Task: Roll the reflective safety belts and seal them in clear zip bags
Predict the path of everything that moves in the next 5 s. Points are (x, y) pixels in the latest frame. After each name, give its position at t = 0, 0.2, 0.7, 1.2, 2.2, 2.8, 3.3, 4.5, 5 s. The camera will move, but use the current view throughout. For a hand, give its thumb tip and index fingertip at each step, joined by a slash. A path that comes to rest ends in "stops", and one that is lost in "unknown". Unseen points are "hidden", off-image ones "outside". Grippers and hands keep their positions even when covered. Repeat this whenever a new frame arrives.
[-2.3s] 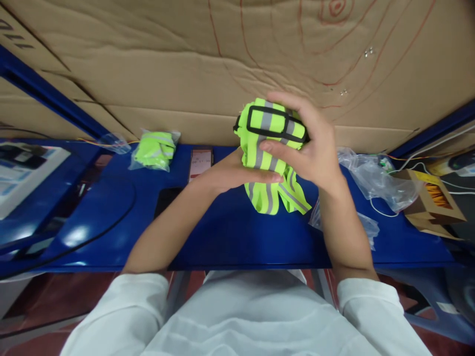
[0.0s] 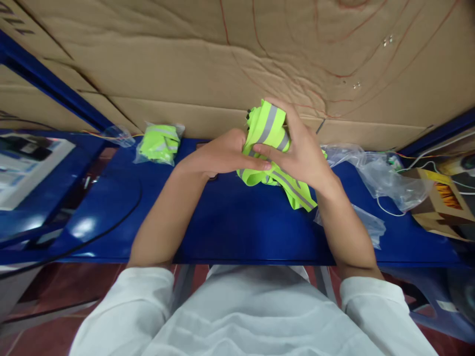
neon reflective safety belt: (266, 136) (274, 132) (276, 130) (267, 127) hidden (450, 247) hidden (305, 190) (294, 242)
clear zip bag: (364, 224) (364, 224) (364, 224) (364, 224) (364, 224) (360, 221) (288, 182) (239, 209) (249, 211)
left hand: (275, 168)/(272, 159) (279, 169)/(272, 163) (282, 174)/(279, 130) (279, 154)/(268, 87) (281, 149)/(270, 78) (325, 203)/(348, 194) (291, 208)/(298, 208) (269, 231)/(277, 188) (269, 230)/(273, 181)
right hand: (256, 148)/(260, 98) (260, 136)/(267, 106) (278, 119)/(260, 127) (281, 109)/(274, 111) unknown

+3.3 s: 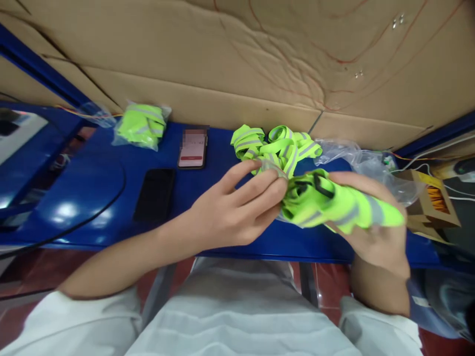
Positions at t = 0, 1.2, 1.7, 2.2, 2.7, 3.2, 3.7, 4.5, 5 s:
neon reflective safety belt: hidden (294, 186) (276, 239) (293, 201) (275, 204) (271, 207) (267, 210) (255, 203) (218, 210)
clear zip bag: (272, 176) (223, 200) (227, 200) (235, 201) (228, 201) (227, 202) (228, 208) (222, 200) (223, 209)
left hand: (273, 204)/(281, 205) (255, 226)/(266, 182) (251, 226)/(260, 175) (257, 226)/(266, 182) (258, 220)/(269, 184) (261, 225)/(265, 179) (262, 233)/(272, 188) (259, 210)/(268, 181) (270, 222)/(296, 189)

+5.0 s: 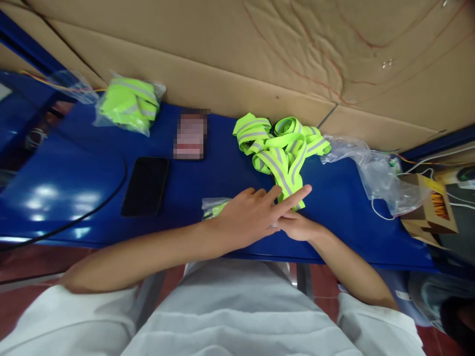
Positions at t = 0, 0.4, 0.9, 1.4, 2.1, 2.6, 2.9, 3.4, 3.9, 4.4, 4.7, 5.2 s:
neon reflective safety belt: (219, 210) (233, 215) (249, 210) (246, 203) (247, 203) (248, 207) (249, 210) (253, 217) (256, 222) (258, 228) (257, 231) (258, 237)
clear zip bag: (226, 211) (236, 211) (251, 202) (250, 195) (251, 196) (251, 202) (252, 204) (256, 210) (257, 216) (258, 222) (257, 225) (257, 232)
left hand: (273, 224)/(306, 191) (263, 200)/(261, 180) (251, 175)/(255, 176) (243, 166)/(247, 166) (245, 169)/(248, 168) (254, 181)/(254, 179) (255, 185)/(256, 184) (259, 191)/(260, 191) (263, 197)/(263, 196) (265, 200)/(266, 198) stops
right hand: (261, 219)/(256, 221) (266, 219)/(260, 191) (277, 194)/(284, 183) (286, 189)/(291, 192) (282, 191)/(286, 193) (281, 193)/(285, 195) (279, 197)/(284, 198) (278, 199)/(282, 201) (278, 202)/(280, 204) (275, 204)/(277, 204) (274, 204)/(274, 205) (272, 204)/(271, 205)

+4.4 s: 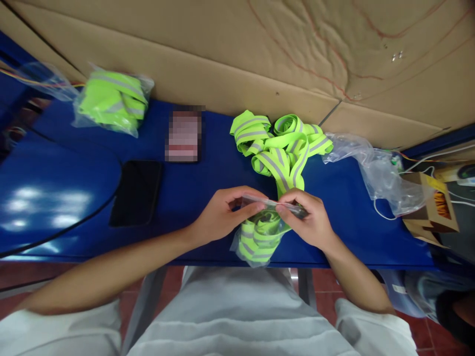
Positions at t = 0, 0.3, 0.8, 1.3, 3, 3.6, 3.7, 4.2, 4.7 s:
neon reflective safety belt: (260, 236) (260, 239) (260, 245) (262, 248) hidden (137, 108) (157, 116) (150, 116) (150, 116)
clear zip bag: (260, 230) (260, 233) (259, 239) (260, 244) hidden (133, 97) (155, 109) (150, 110) (150, 110)
neon reflective safety belt: (281, 165) (281, 165) (281, 165) (281, 165) (281, 165) (281, 165) (281, 165) (281, 165) (291, 179)
smartphone with lit pink screen: (184, 135) (184, 135) (184, 135) (184, 135) (184, 135) (204, 140) (209, 139) (206, 140) (206, 143)
left hand: (267, 206)/(268, 203) (267, 205)/(267, 206) (265, 203)/(268, 205) (261, 209)/(264, 213) unknown
right hand: (277, 209)/(279, 209) (276, 209)/(277, 210) (274, 208)/(273, 209) (271, 211)/(270, 212) (230, 183)/(208, 179) (189, 157)/(181, 157) (197, 158)/(185, 159) (285, 176)/(297, 141) (303, 179)/(307, 171)

